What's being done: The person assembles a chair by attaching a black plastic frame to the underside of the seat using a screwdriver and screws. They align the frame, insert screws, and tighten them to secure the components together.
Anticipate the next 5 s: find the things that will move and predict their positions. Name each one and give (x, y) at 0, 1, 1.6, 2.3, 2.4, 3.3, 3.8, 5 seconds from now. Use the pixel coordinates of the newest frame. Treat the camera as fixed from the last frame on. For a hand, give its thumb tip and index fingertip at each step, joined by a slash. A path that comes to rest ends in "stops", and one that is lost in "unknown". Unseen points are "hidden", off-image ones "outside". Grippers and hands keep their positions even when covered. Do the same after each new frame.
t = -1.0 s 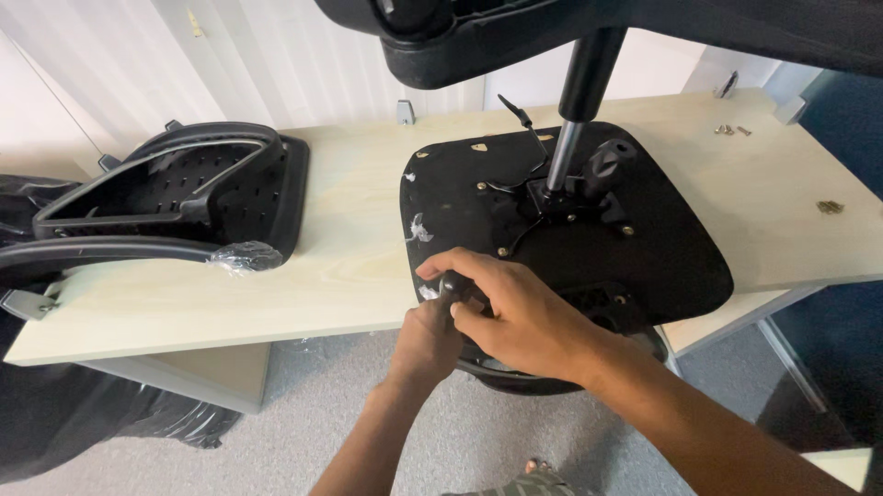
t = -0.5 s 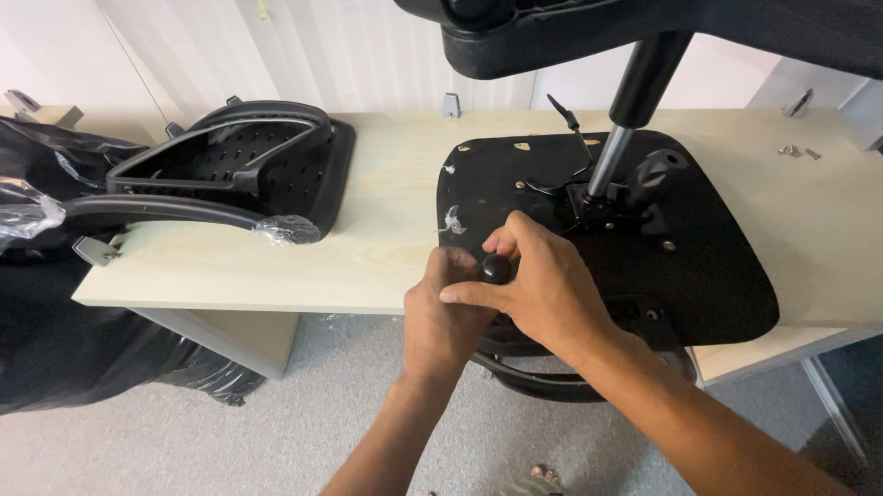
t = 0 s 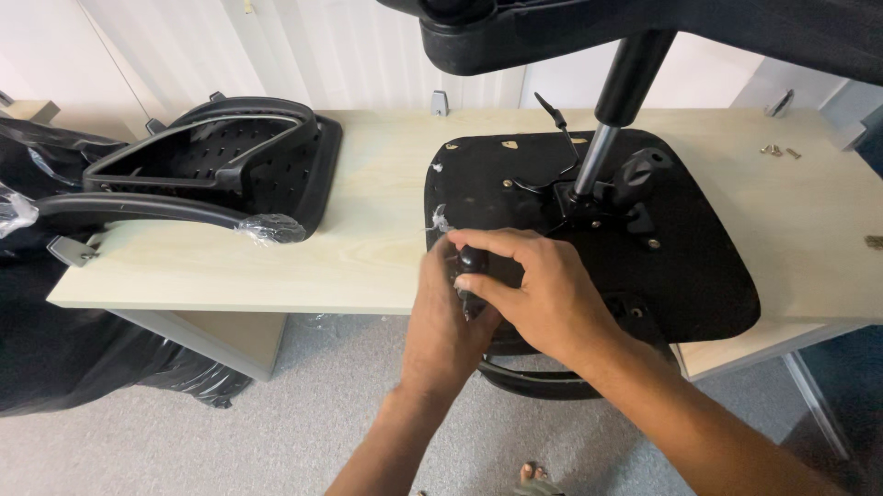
black-handled screwdriver: (472, 269) (485, 271) (485, 270) (492, 275) (489, 274) (477, 272) (466, 267) (476, 278)
left hand: (496, 294)/(454, 231) (493, 292)/(450, 241) (491, 286)/(463, 257) (499, 292)/(460, 245) (493, 293)/(459, 239) (499, 297)/(460, 234) (475, 286)/(447, 222) (490, 299)/(449, 240)
right hand: (464, 286)/(458, 237) (464, 288)/(484, 246) (464, 287)/(476, 244) (469, 288)/(470, 249) (475, 286)/(462, 241) (467, 281)/(477, 242) (467, 282)/(458, 238) (461, 294)/(475, 264)

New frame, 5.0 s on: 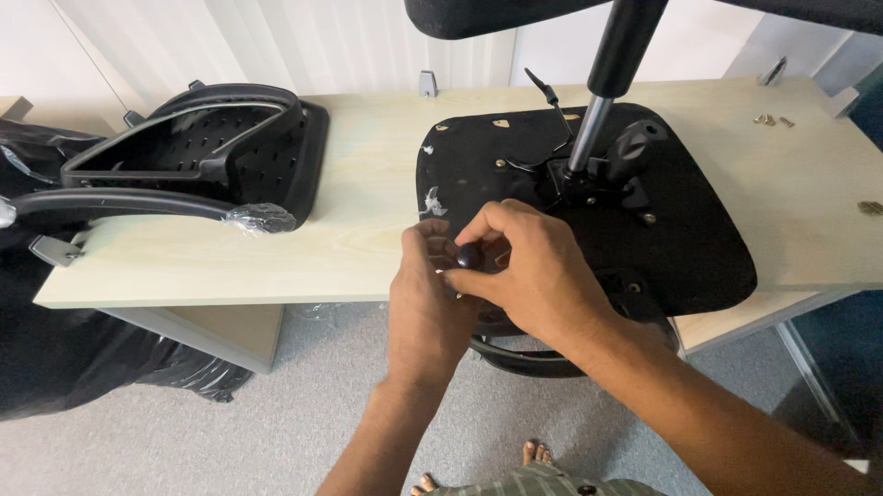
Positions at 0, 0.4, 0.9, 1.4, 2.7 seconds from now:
black-handled screwdriver: (468, 260) (471, 248) (478, 255) (462, 255) (461, 240)
left hand: (483, 282)/(438, 222) (480, 278)/(447, 209) (476, 272)/(444, 211) (477, 253)/(438, 223) (469, 268)/(437, 187)
right hand: (453, 278)/(466, 246) (462, 262)/(445, 221) (468, 267)/(442, 226) (453, 275)/(445, 235) (450, 243)/(428, 203)

